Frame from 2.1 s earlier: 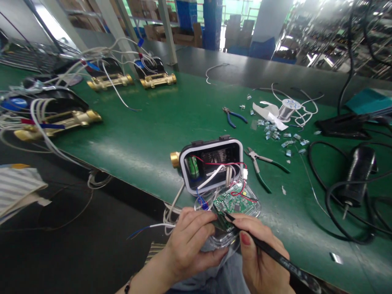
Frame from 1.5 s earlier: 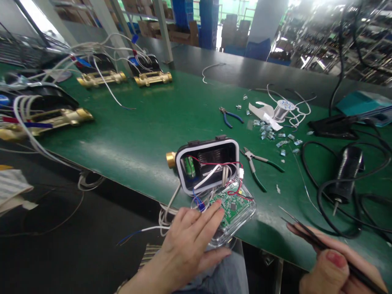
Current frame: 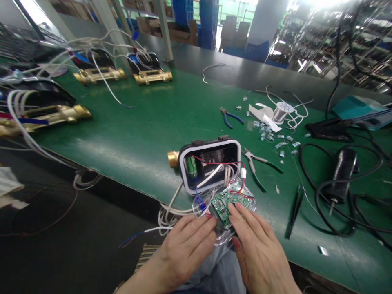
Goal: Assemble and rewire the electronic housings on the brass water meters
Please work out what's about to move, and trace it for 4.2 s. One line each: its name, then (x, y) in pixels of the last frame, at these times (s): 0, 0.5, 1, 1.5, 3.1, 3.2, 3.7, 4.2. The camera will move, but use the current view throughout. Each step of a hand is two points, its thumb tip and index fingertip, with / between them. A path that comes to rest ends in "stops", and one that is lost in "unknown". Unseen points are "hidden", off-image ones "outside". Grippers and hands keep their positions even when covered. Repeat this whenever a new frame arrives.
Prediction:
brass water meter with black housing: (208, 163) (208, 163) (208, 163) (208, 163) (220, 186) (223, 181) (245, 173) (220, 177)
clear cover with green circuit board: (229, 207) (229, 209) (229, 210) (238, 214) (165, 148) (174, 151) (178, 158) (182, 174)
left hand: (210, 242)/(217, 239) (210, 243)/(218, 239) (209, 242)/(218, 238) (212, 239)/(222, 240) (198, 187)/(196, 203) (200, 189)/(196, 206) (208, 185)/(228, 209) (184, 168)/(185, 179)
right hand: (242, 238)/(228, 219) (241, 239)/(232, 215) (243, 238)/(234, 215) (250, 242)/(268, 217) unknown

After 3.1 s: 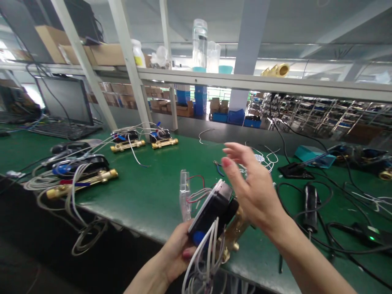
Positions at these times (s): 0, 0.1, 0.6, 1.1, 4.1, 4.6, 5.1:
brass water meter with black housing: (219, 219) (221, 215) (234, 207) (219, 213) (210, 215) stops
clear cover with green circuit board: (185, 194) (190, 196) (191, 202) (193, 215) (207, 187) stops
black electric screwdriver: (311, 208) (311, 208) (311, 208) (311, 208) (336, 190) (289, 203) (214, 225)
left hand: (205, 221)/(204, 234) (206, 223)/(205, 236) (211, 220)/(227, 238) (194, 209)/(193, 220) (205, 244)/(200, 203) stops
right hand: (225, 159)/(225, 148) (274, 168)/(276, 154) (233, 216)/(239, 223) (226, 221)/(224, 209) (377, 172)/(350, 172) unknown

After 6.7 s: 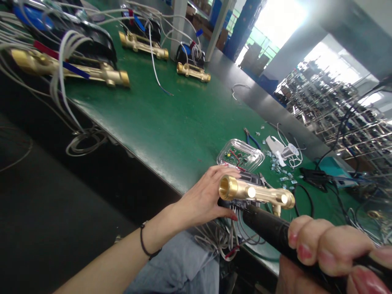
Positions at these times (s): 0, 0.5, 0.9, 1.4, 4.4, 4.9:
black tweezers: (291, 240) (291, 240) (291, 240) (291, 240) (291, 240) (299, 235)
black electric screwdriver: (308, 242) (320, 250) (337, 260) (335, 259) (347, 234) (347, 234)
left hand: (238, 225)/(241, 175) (223, 216)/(223, 216) (234, 210)/(237, 207) (233, 211)/(237, 209) (199, 166)/(198, 154) (223, 209)/(238, 169)

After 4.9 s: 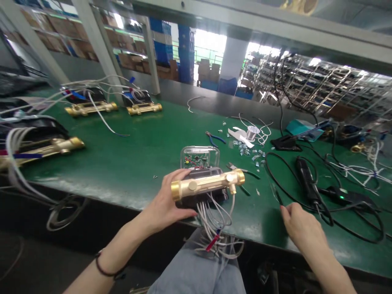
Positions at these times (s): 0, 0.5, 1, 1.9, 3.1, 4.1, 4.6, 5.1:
black tweezers: (280, 200) (221, 232) (208, 221) (200, 224) (199, 223) hidden hidden (205, 231)
left hand: (195, 210)/(190, 171) (195, 205)/(193, 171) (196, 206)/(193, 171) (196, 204)/(198, 182) (195, 207)/(195, 180) (196, 207)/(193, 183) (197, 208)/(196, 182) (196, 209)/(193, 184)
right hand: (283, 206)/(285, 215) (232, 251)/(226, 238) (213, 231)/(211, 226) (200, 237)/(200, 225) (196, 234)/(201, 221) (215, 256)/(204, 218) (216, 252)/(205, 213) (205, 240)/(205, 244)

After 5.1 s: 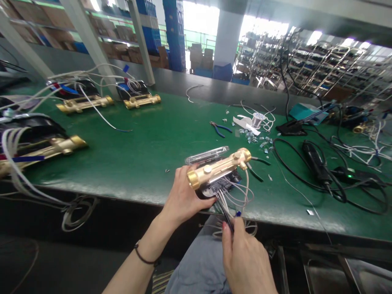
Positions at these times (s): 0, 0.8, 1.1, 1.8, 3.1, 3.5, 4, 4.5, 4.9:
black tweezers: (227, 217) (217, 211) (223, 212) (215, 210) (230, 196) (230, 201) (228, 206) (236, 185) (235, 197)
left hand: (213, 197)/(207, 174) (210, 197)/(208, 172) (210, 197)/(205, 170) (209, 197)/(206, 171) (211, 195)/(203, 167) (210, 195)/(204, 167) (210, 196)/(207, 169) (211, 196)/(203, 168) (215, 187)/(205, 167)
right hand: (228, 225)/(227, 229) (216, 222)/(206, 225) (225, 222)/(219, 233) (212, 219)/(201, 225) (232, 201)/(234, 214) (233, 206)/(232, 219) (229, 212)/(218, 223) (238, 199)/(240, 209) (238, 205)/(237, 215)

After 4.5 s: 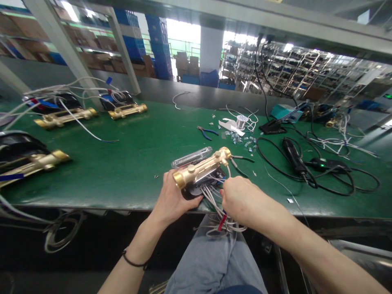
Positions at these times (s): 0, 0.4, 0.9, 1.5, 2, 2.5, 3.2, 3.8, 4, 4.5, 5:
black tweezers: (219, 182) (219, 194) (226, 195) hidden hidden hidden (276, 165) (275, 175) stops
left hand: (200, 196)/(190, 171) (203, 187)/(192, 170) (201, 184)/(192, 172) (203, 183)/(191, 173) (203, 183)/(189, 171) (206, 176)/(193, 169) (204, 178)/(188, 171) (204, 181)/(188, 173) (207, 182)/(189, 172) (207, 193)/(193, 166) (209, 195)/(197, 167)
right hand: (223, 195)/(225, 204) (224, 201)/(224, 210) (231, 206)/(230, 213) (224, 210)/(220, 215) (226, 202)/(224, 207) (221, 208)/(219, 213) (280, 175)/(283, 181) (209, 185)/(210, 190) (208, 180)/(209, 180) (208, 178)/(207, 181) (206, 181)/(204, 186)

